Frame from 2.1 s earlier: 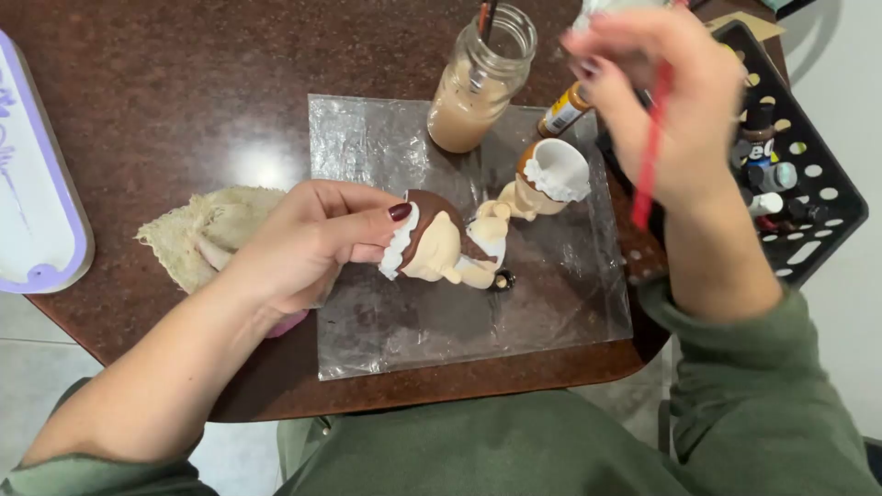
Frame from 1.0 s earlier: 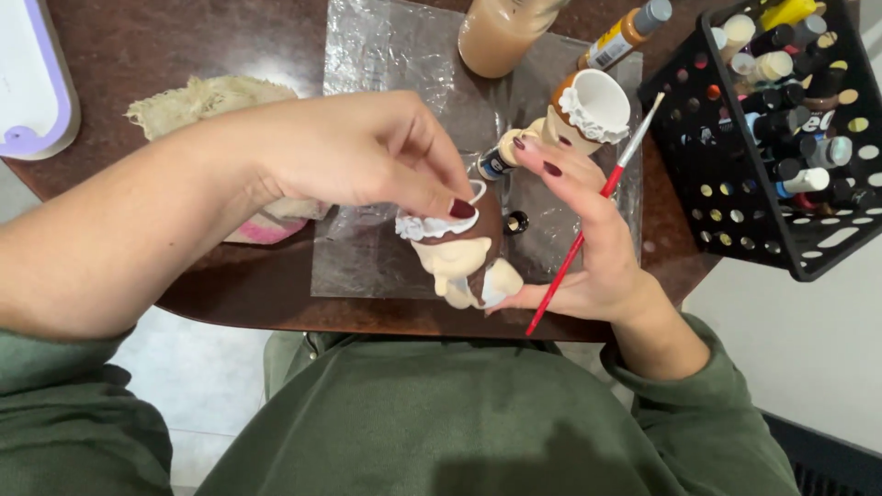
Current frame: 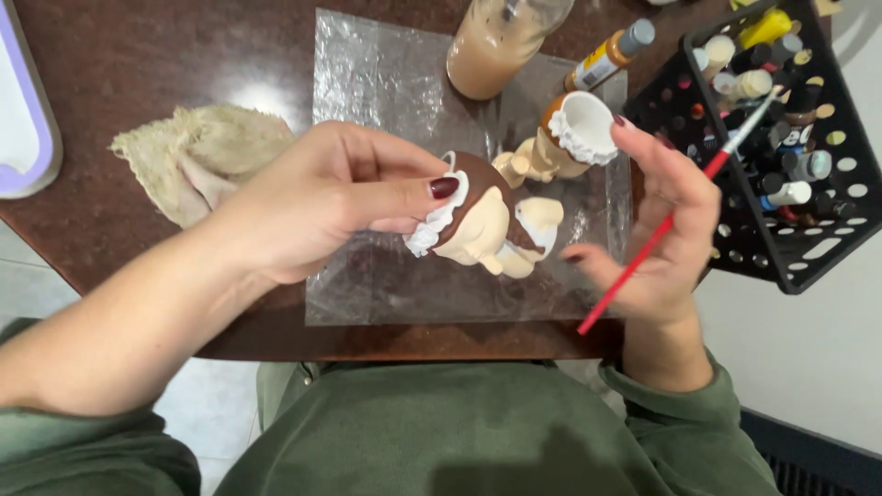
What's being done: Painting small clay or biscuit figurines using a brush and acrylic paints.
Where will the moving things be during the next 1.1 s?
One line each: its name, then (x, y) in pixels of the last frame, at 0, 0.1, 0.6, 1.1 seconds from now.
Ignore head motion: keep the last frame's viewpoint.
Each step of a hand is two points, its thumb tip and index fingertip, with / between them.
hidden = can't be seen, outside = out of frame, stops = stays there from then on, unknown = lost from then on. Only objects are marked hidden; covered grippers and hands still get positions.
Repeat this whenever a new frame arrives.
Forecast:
girl figurine pot with dark brown hair: (477, 220) (461, 189) (405, 129) (403, 132)
red paintbrush: (682, 209) (751, 214) outside outside
left hand: (433, 199)/(459, 184) (397, 167)/(424, 151) (331, 110)/(354, 98) (338, 113)/(363, 107)
right hand: (567, 258)/(666, 151) (662, 210)/(741, 135) outside outside

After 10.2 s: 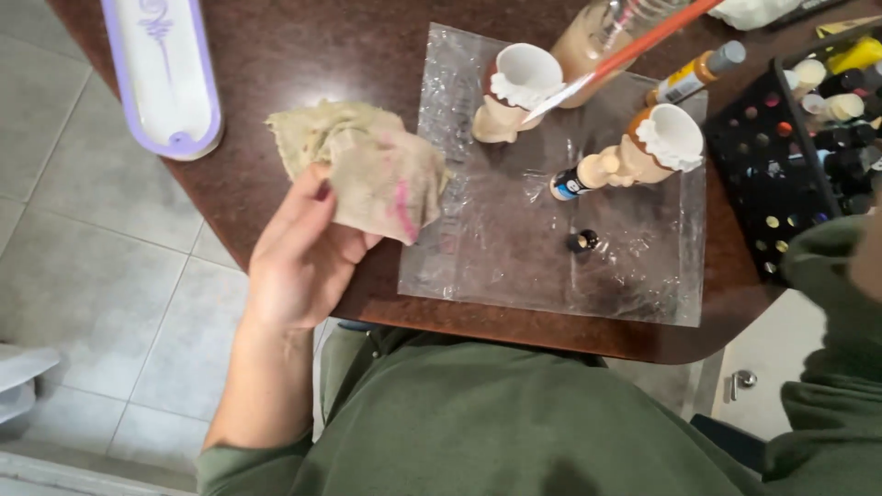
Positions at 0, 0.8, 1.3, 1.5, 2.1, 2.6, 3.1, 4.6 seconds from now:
red paintbrush: hidden (620, 42) (593, 149) (582, 163) (622, 232) (651, 281) (521, 256) (813, 327)
orange-brown paintbrush: hidden (481, 96) (545, 102) (534, 131) (729, 175) (622, 261) (514, 263) (789, 312)
paint-stained beige rag: (361, 165) (362, 170) (379, 161) (377, 172) (409, 170) (413, 174) (404, 172) (415, 175)
left hand: (320, 195)/(351, 167) (386, 240)/(412, 204) (416, 223)/(419, 219) (411, 234)/(414, 231) (411, 288)/(425, 270) (431, 278)/(426, 256) (454, 262)/(420, 148) (432, 199)/(466, 150)

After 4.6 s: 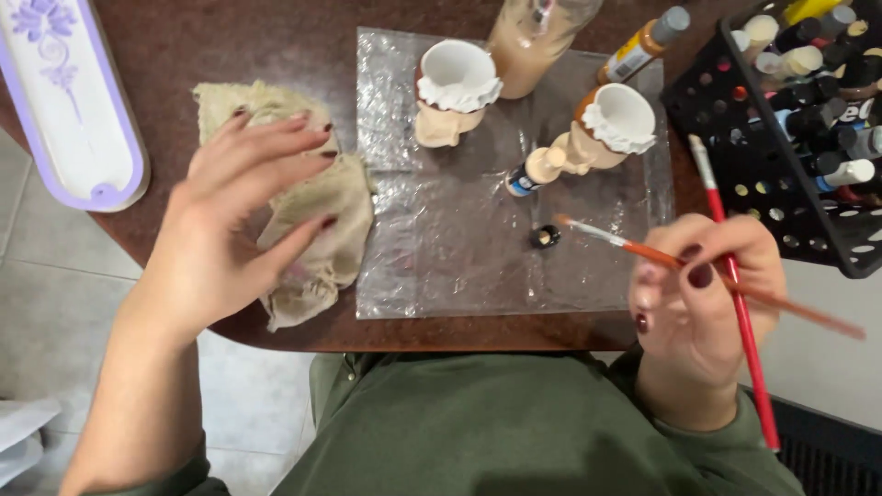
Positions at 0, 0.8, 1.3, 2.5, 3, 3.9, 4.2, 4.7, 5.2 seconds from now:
girl figurine pot with dark brown hair: (452, 94) (441, 87) (443, 253) (411, 265) stops
red paintbrush: (735, 289) (743, 300) (801, 318) (573, 319) (562, 320) (560, 325) stops
orange-brown paintbrush: (710, 277) (725, 288) (750, 330) (562, 344) (552, 345) (540, 350) (540, 350) (531, 352) (528, 356)
left hand: (323, 227)/(340, 168) (439, 59)/(420, 68) (375, 247)/(398, 241) (390, 283)/(395, 270) stops
right hand: (706, 263)/(689, 258) (706, 279)/(689, 272) (738, 335)/(734, 305) (522, 332)/(524, 304) (514, 331)/(516, 304) (508, 332)/(511, 310) (507, 332)/(509, 311) (504, 334)/(503, 316) (500, 336)/(501, 321)

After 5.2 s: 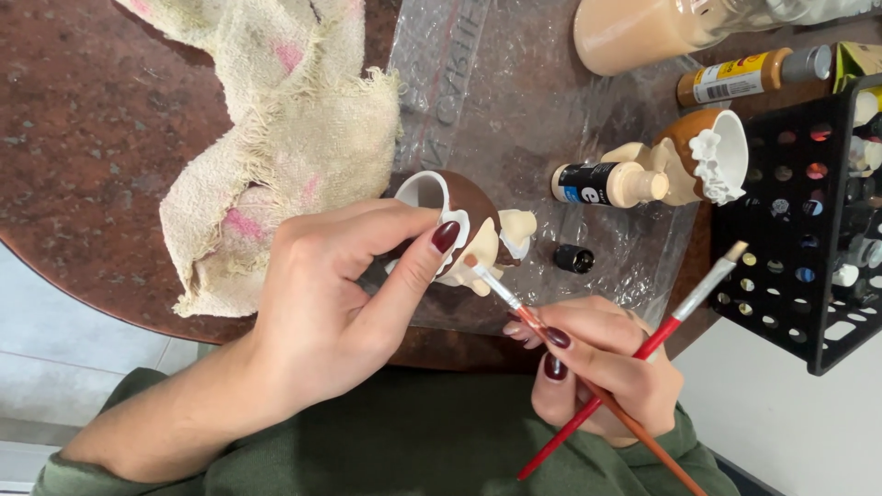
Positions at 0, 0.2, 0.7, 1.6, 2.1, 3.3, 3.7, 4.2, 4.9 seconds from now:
girl figurine pot with dark brown hair: (466, 227) (466, 228) (465, 228) (468, 230) (469, 230) (469, 230) (469, 232) (472, 232) (469, 247)
red paintbrush: (634, 361) (629, 362) (627, 365) (618, 373) (625, 373) (615, 384) (616, 382) (635, 383) (744, 371)
orange-brown paintbrush: (587, 380) (579, 383) (576, 385) (555, 389) (559, 386) (550, 398) (553, 393) (562, 392) (690, 400)
left hand: (439, 237)/(447, 224) (436, 236)/(450, 223) (439, 233)/(449, 226) (433, 225)/(445, 218) (431, 224)/(445, 218) (431, 226)/(445, 219) (435, 226)/(448, 222) (438, 226)/(448, 223) (417, 220)/(442, 222)
right hand: (545, 343)/(565, 332) (539, 344)/(561, 337) (534, 349)/(553, 341) (515, 354)/(532, 349) (515, 352)/(535, 346) (506, 365)/(528, 364) (515, 358)/(537, 358) (527, 360)/(553, 357) (663, 389)/(682, 371)

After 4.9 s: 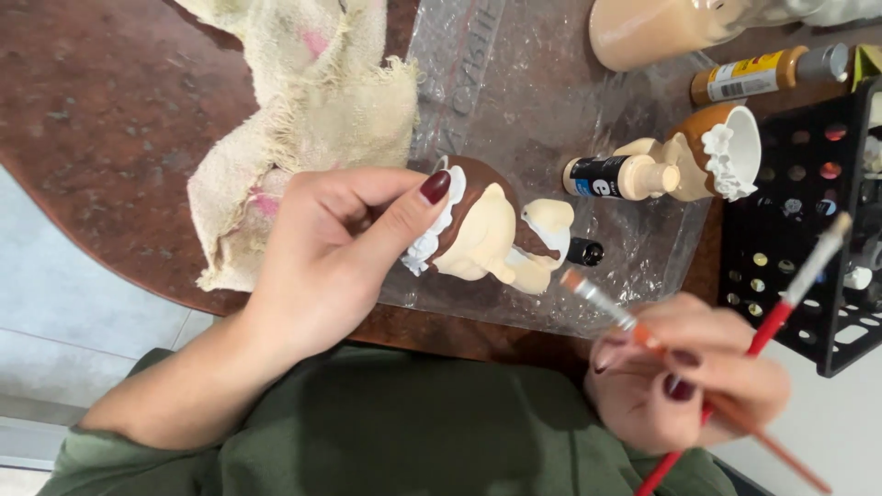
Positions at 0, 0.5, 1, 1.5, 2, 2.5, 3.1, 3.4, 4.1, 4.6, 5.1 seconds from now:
girl figurine pot with dark brown hair: (482, 226) (491, 234) (486, 234) (489, 233) (488, 228) (496, 228) (498, 209) stops
red paintbrush: (751, 354) (711, 334) (683, 335) (714, 343) (684, 376) (696, 363) (710, 350) (705, 335) (705, 332) stops
orange-brown paintbrush: (696, 382) (726, 335) (703, 364) (714, 376) (648, 419) (702, 416) (680, 388) (670, 376) (664, 373) stops
left hand: (433, 197)/(456, 202) (457, 218)/(473, 216) (460, 223)/(471, 216) (460, 221)/(471, 213) (456, 216)/(469, 217) (464, 224)/(474, 216) stops
right hand: (670, 371)/(689, 354) (680, 332)/(676, 287) (635, 335)/(636, 301) (641, 338)/(660, 314) (573, 335)/(597, 344) (614, 354)/(640, 330) (633, 343)/(647, 317) (623, 343)/(634, 311) (618, 340)/(630, 308) (613, 331)/(622, 303) (618, 332)/(630, 305)

